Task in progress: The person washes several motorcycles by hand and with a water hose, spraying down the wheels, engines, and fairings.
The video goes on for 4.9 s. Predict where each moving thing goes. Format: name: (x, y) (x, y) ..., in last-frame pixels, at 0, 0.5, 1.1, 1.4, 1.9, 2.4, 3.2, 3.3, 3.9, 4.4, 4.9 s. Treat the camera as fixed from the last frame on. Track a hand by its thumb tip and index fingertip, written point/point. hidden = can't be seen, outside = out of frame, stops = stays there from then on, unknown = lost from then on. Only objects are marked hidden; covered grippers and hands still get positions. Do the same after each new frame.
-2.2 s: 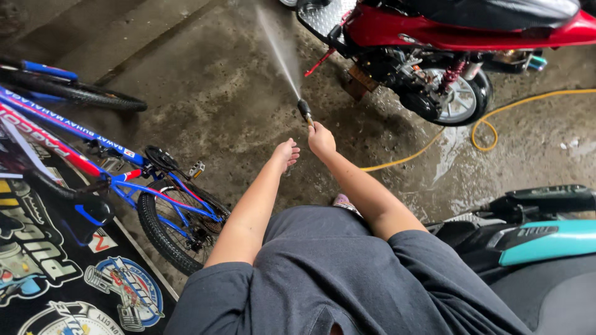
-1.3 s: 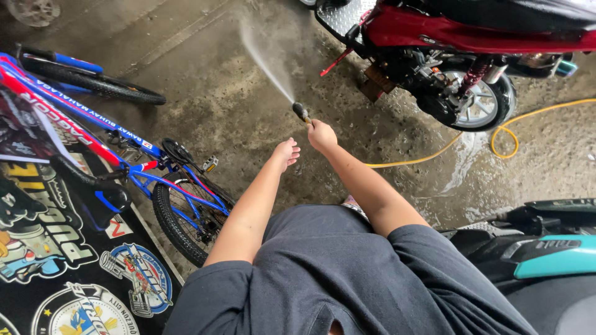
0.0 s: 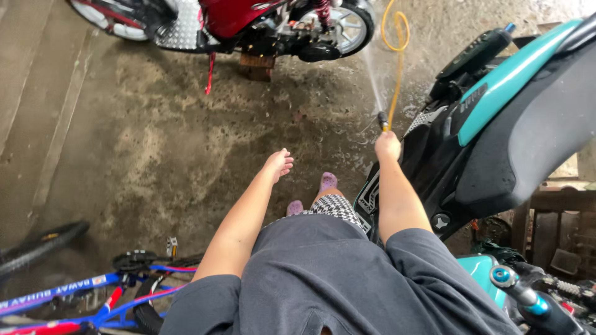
yellow hose with black spray nozzle: (384, 121) (404, 88) (427, 18) outside outside outside outside outside outside outside outside
left hand: (286, 148)/(292, 153) (311, 115)/(315, 122) (373, 41)/(376, 48) (419, 6)/(420, 15) outside outside outside outside outside outside outside
right hand: (385, 130)/(386, 134) (403, 97)/(402, 103) (432, 25)/(431, 32) outside outside outside outside outside outside outside outside

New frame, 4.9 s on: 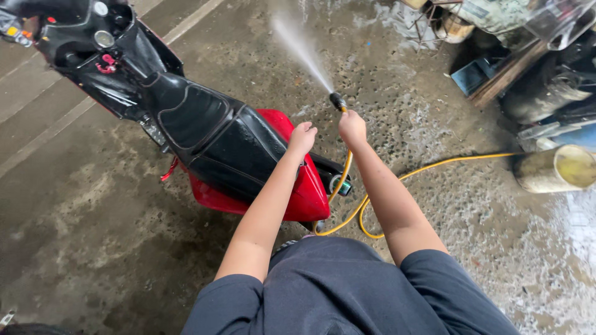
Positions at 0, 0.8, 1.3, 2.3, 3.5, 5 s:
yellow hose with black spray nozzle: (339, 101) (408, 149) (405, 152) (346, 161) (346, 110) (287, 38)
left hand: (315, 128)/(310, 121) (418, 151)/(426, 160) (411, 157)/(411, 161) (337, 161)/(348, 173) (337, 112)/(349, 122) (287, 51)/(293, 55)
right hand: (345, 112)/(345, 116) (423, 158)/(422, 161) (416, 178)/(410, 176) (366, 190)/(361, 189) (359, 136)/(360, 140) (302, 41)/(303, 47)

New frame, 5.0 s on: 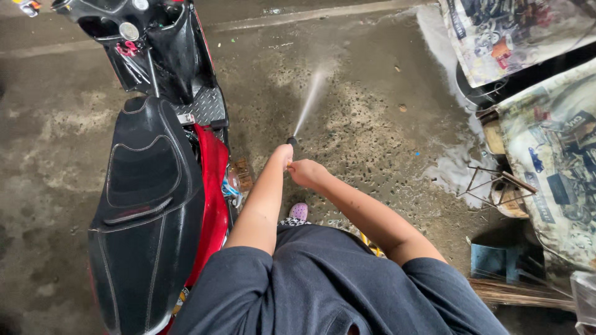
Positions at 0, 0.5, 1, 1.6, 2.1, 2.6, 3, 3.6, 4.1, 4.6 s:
yellow hose with black spray nozzle: (292, 142) (271, 134) (233, 111) (237, 96) (236, 95) (246, 87) (259, 52) outside outside outside
left hand: (294, 145)/(295, 154) (277, 134)/(279, 141) (245, 117)/(250, 123) (250, 101)/(254, 107) (248, 101)/(252, 106) (250, 97)/(251, 102) (262, 62)/(263, 70) outside/(282, 15) outside outside
right hand: (289, 168)/(292, 170) (273, 156)/(273, 159) (255, 137)/(256, 137) (260, 117)/(260, 119) (255, 116)/(257, 118) (248, 108)/(251, 112) (253, 70)/(257, 74) outside outside outside

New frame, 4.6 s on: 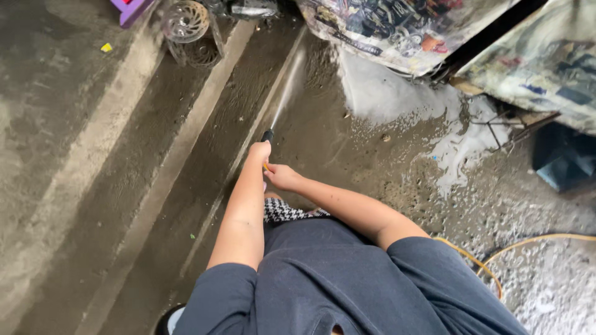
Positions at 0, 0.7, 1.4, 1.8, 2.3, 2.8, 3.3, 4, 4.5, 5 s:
yellow hose with black spray nozzle: (268, 137) (288, 135) (283, 146) (321, 179) (347, 195) (322, 150) (288, 107) (331, 147) (277, 120) (294, 138)
left hand: (271, 138)/(271, 152) (288, 136)/(279, 143) (285, 147)/(276, 155) (324, 181)/(314, 189) (350, 196)/(338, 204) (324, 152)/(315, 158) (292, 108)/(284, 117) (332, 148)/(319, 153) (279, 121)/(272, 131) (295, 141)/(283, 149)
right hand: (264, 172)/(263, 164) (253, 148)/(259, 148) (252, 166)/(260, 161) (287, 189)/(291, 189) (312, 208)/(317, 206) (290, 170)/(297, 166) (260, 132)/(266, 130) (289, 149)/(296, 148) (250, 140)/(255, 138) (260, 151)/(267, 151)

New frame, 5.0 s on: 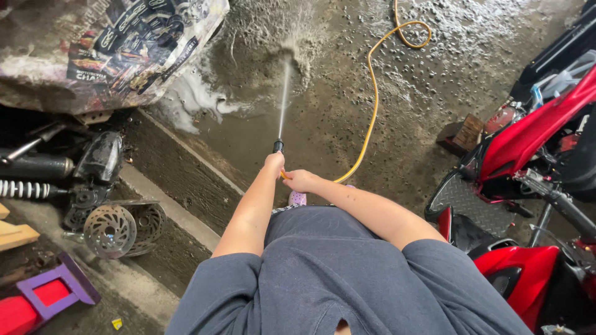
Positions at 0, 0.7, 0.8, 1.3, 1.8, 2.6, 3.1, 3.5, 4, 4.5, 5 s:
yellow hose with black spray nozzle: (277, 147) (258, 134) (259, 132) (321, 130) (359, 122) (457, 105) (471, 74) (496, 64) (512, 42) outside outside
left hand: (280, 147)/(284, 161) (261, 134)/(267, 145) (262, 133)/(267, 144) (322, 132)/(320, 146) (361, 126)/(363, 137) (382, 92)/(377, 97) (389, 57)/(386, 62) (410, 28)/(407, 33) (425, 23)/(422, 28) outside/(438, 1) outside
right hand: (284, 182)/(283, 177) (278, 169)/(276, 164) (274, 168)/(272, 162) (313, 163)/(314, 157) (357, 143)/(354, 147) (457, 114)/(452, 120) (475, 80)/(468, 86) (500, 67)/(493, 75) (516, 47)/(509, 55) outside outside

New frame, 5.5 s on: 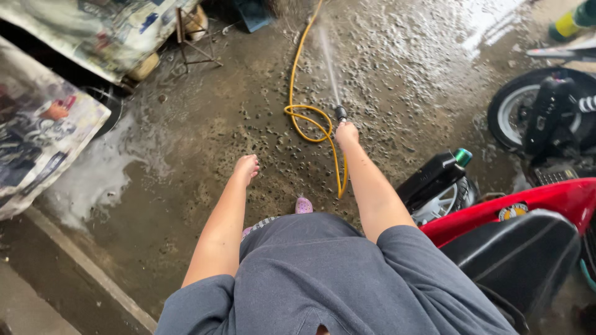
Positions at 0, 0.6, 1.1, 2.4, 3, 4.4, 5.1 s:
yellow hose with black spray nozzle: (341, 114) (313, 113) (265, 138) (145, 276) (102, 297) (135, 248) (164, 239)
left hand: (257, 154)/(259, 155) (228, 174)/(232, 174) (192, 208)/(197, 207) (151, 306)/(157, 301) outside (98, 327)/(107, 321) (111, 299)/(120, 293)
right hand: (340, 121)/(341, 123) (315, 120)/(318, 121) (266, 142)/(271, 142) (155, 279)/(164, 275) (104, 310)/(116, 303) (134, 259)/(144, 256) (162, 250)/(171, 249)

